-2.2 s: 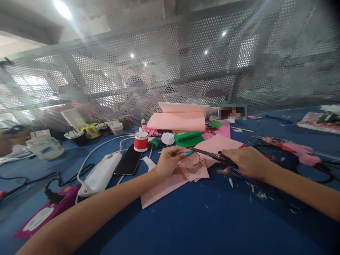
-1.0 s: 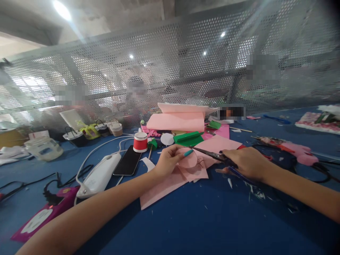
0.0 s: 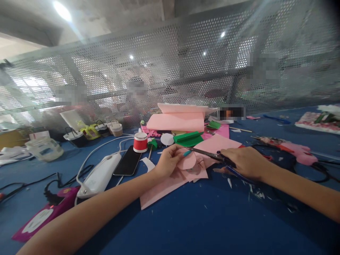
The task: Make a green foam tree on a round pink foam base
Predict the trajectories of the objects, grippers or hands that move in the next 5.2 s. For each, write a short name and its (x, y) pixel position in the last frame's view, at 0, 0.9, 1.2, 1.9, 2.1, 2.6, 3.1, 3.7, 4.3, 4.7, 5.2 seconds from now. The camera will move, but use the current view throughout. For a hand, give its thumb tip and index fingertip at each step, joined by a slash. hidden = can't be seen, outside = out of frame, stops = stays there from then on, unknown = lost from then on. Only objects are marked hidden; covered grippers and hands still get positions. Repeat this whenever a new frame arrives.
left hand: (189, 153)/(187, 151) (188, 151)/(182, 144) (189, 154)/(185, 145) (188, 154)/(184, 150) (188, 155)/(183, 150) (187, 154)/(182, 150) (188, 154)/(182, 151) (188, 155)/(183, 151) (191, 158)/(186, 154) stops

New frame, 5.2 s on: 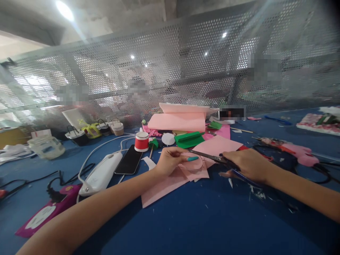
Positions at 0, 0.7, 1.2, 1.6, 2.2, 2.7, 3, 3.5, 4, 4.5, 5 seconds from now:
round pink foam piece: (192, 161) (192, 163) (192, 164) (192, 164) (189, 156) (190, 155) (190, 156) (189, 154) stops
purple-handled scissors: (222, 161) (221, 162) (221, 162) (222, 161) (225, 158) (223, 157) (223, 157) (225, 158) (224, 157) (227, 154) (224, 157)
right hand: (221, 169)/(226, 165) (220, 173)/(225, 164) (219, 173)/(227, 167) (220, 171)/(228, 165) (222, 165)/(230, 161) (222, 166)/(229, 161) (221, 167)/(227, 160) (223, 166)/(228, 161) (223, 166)/(227, 160) (223, 161)/(230, 158) (223, 164)/(227, 159)

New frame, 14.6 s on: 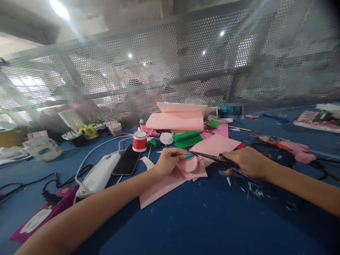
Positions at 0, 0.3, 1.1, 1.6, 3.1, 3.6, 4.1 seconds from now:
round pink foam piece: (188, 163) (187, 163) (187, 164) (188, 167) (187, 159) (187, 157) (186, 154)
purple-handled scissors: (221, 160) (221, 160) (221, 160) (220, 161) (224, 154) (225, 151) (223, 154)
left hand: (191, 156)/(190, 154) (191, 156)/(190, 155) (191, 158)/(190, 157) (192, 160)/(192, 159) (192, 155)/(191, 153) (191, 157)/(189, 147) (189, 152)/(186, 147)
right hand: (221, 171)/(228, 166) (221, 172)/(226, 164) (220, 172)/(227, 165) (221, 174)/(226, 165) (221, 161)/(231, 160) (221, 157)/(227, 155) (222, 162)/(226, 158)

